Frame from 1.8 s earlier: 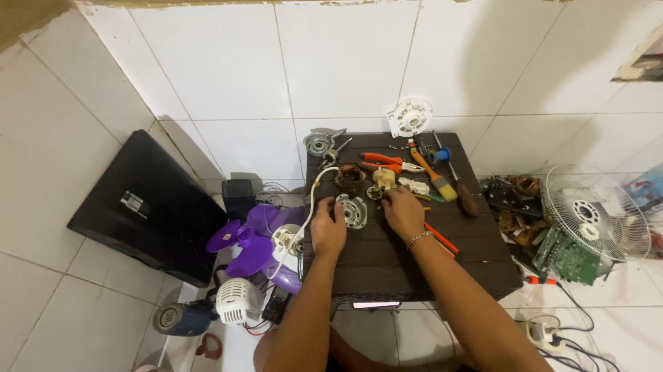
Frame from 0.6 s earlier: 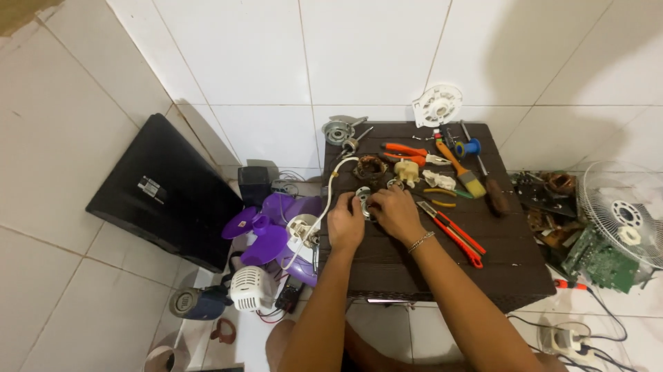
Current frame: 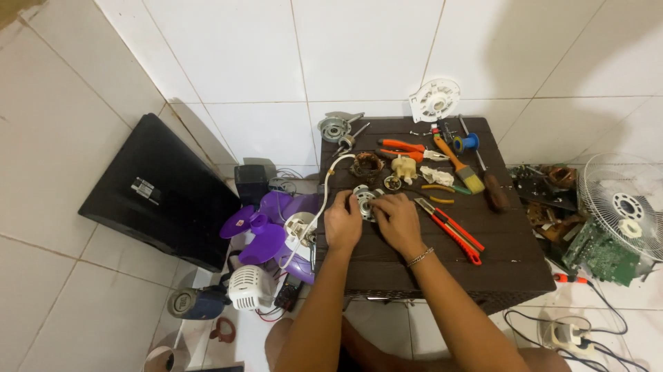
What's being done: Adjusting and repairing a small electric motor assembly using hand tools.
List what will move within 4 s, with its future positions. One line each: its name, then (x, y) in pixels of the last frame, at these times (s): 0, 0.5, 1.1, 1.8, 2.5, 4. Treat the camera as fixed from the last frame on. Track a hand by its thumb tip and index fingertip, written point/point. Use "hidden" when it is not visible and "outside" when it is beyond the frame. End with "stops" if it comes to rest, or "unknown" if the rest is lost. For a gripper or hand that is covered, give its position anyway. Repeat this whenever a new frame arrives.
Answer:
small round metal bearing retainer: (393, 183) (393, 183) (393, 183) (393, 183) (393, 183) (378, 190)
right hand: (376, 208)/(369, 205) (372, 209)/(367, 202) (371, 209)/(366, 204) (369, 211)/(365, 207) (370, 211)/(366, 207) (385, 198)/(382, 196)

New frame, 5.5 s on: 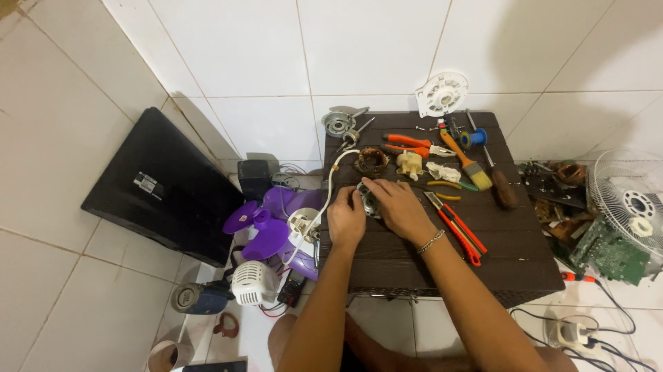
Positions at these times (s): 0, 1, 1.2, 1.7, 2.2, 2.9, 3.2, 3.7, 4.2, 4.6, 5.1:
small round metal bearing retainer: hidden (395, 182) (399, 188) (382, 189) (383, 187) (383, 188) hidden hidden hidden (385, 186) (384, 187)
right hand: (382, 200)/(362, 177) (396, 191)/(397, 176) (398, 194)/(398, 183) (375, 205)/(371, 198) (378, 203)/(375, 196) (376, 203)/(372, 197) (373, 206)/(369, 200) (372, 208)/(367, 200) (374, 206)/(369, 197) stops

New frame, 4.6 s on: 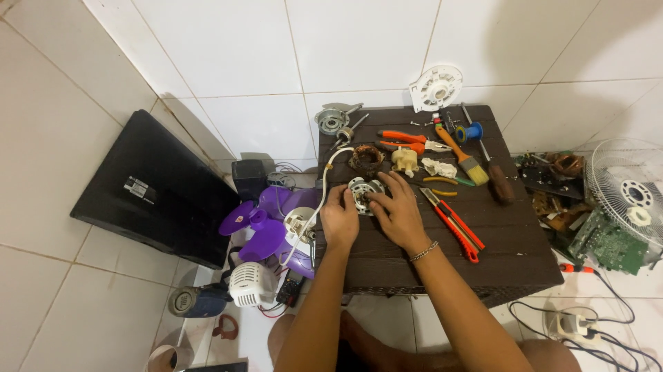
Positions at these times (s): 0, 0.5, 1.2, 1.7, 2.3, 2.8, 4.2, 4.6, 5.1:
right hand: (371, 201)/(366, 195) (370, 201)/(365, 195) (370, 202)/(364, 192) (367, 205)/(360, 195) (370, 203)/(363, 193) (367, 206)/(361, 196) (372, 203)/(376, 177) (369, 204)/(370, 174) (365, 205)/(366, 180)

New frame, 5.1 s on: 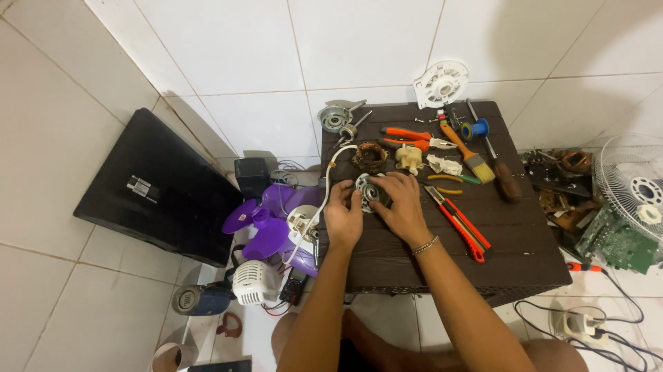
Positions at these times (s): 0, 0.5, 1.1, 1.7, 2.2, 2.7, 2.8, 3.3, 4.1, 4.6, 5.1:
small round metal bearing retainer: (375, 192) (395, 179) hidden hidden hidden hidden hidden hidden hidden hidden (398, 185)
right hand: (369, 203)/(370, 178) (393, 185)/(397, 169) (371, 196)/(376, 193) (373, 191)/(381, 198) (379, 191)/(378, 191) (376, 197)/(370, 196) (375, 199)/(370, 198) (376, 197)/(370, 193) (375, 197)/(368, 193) (371, 199)/(367, 196) (401, 189)/(401, 175)

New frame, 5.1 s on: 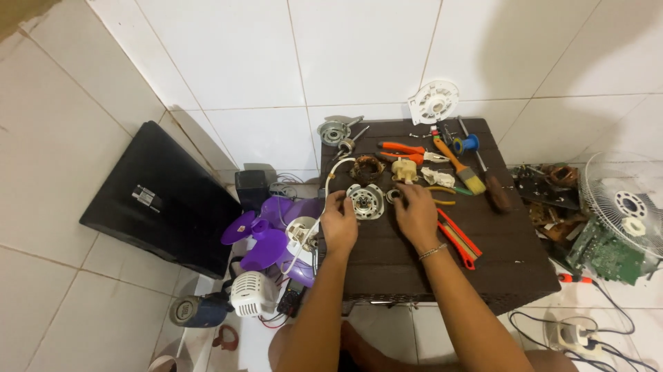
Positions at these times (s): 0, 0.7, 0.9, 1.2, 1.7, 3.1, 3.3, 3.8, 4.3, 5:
small round metal bearing retainer: (394, 195) (368, 194) (365, 194) (378, 188) (395, 194) (376, 208) stops
left hand: (348, 200)/(345, 195) (346, 199)/(342, 192) (347, 199)/(342, 191) (348, 199)/(342, 195) (344, 200)/(340, 197) (375, 211)/(373, 207) (375, 212)/(374, 210) (371, 209)/(370, 205) stops
right hand: (396, 199)/(396, 186) (369, 205)/(364, 182) (368, 205)/(362, 179) (377, 198)/(382, 176) (406, 193)/(397, 183) (384, 205)/(382, 202) (386, 205)/(383, 205) (385, 212)/(379, 202) (386, 207)/(378, 203) (385, 206)/(382, 199)

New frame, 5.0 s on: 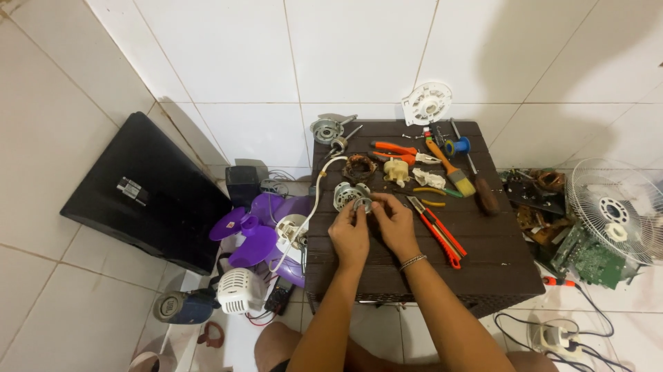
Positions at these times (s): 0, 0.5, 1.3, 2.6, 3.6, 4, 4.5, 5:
small round metal bearing retainer: (363, 206) (359, 206) (362, 208) (364, 203) (383, 190) (387, 191) (376, 194) (369, 201)
left hand: (362, 207)/(357, 202) (356, 204)/(358, 205) (358, 206)/(364, 221) (342, 198)/(335, 199) (343, 203)/(340, 201) (332, 199)/(334, 199) (339, 199)/(338, 192) (337, 199)/(340, 190)
right hand: (374, 205)/(370, 198) (367, 210)/(366, 214) (378, 203)/(369, 202) (361, 213)/(366, 187) (377, 195)/(393, 179) (380, 196)/(389, 181) (370, 202)/(378, 185) (360, 207)/(370, 180)

